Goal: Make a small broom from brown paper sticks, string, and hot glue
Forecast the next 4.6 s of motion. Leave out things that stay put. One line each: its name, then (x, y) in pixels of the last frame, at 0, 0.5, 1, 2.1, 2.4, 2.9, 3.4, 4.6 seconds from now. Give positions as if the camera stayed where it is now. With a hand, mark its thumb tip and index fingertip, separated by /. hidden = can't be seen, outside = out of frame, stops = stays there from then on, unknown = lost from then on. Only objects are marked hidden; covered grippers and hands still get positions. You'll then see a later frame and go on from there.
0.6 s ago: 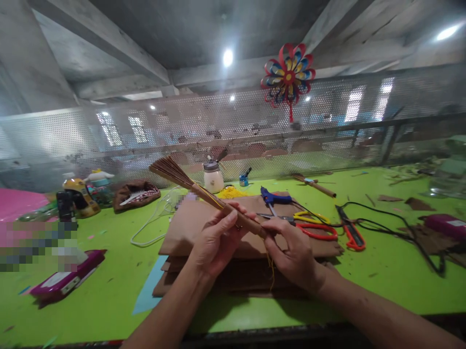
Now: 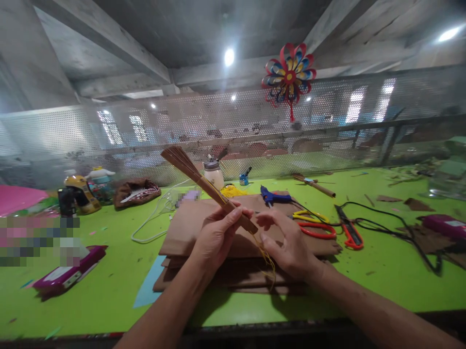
brown paper stick broom with yellow string: (216, 196) (224, 199) (231, 201) (233, 208) (237, 205) (232, 205) (252, 198) (256, 199)
left hand: (242, 211)/(241, 206) (241, 210)/(246, 205) (249, 211)/(251, 213) (248, 211)/(252, 221) (251, 213)/(253, 215) (238, 209)/(243, 206) (255, 215)/(263, 216) (265, 220)/(269, 229)
right hand: (261, 235)/(255, 223) (251, 232)/(246, 235) (247, 237)/(241, 231) (247, 241)/(243, 230) (251, 236)/(246, 223) (257, 227)/(257, 226) (267, 209)/(259, 216) (253, 209)/(246, 216)

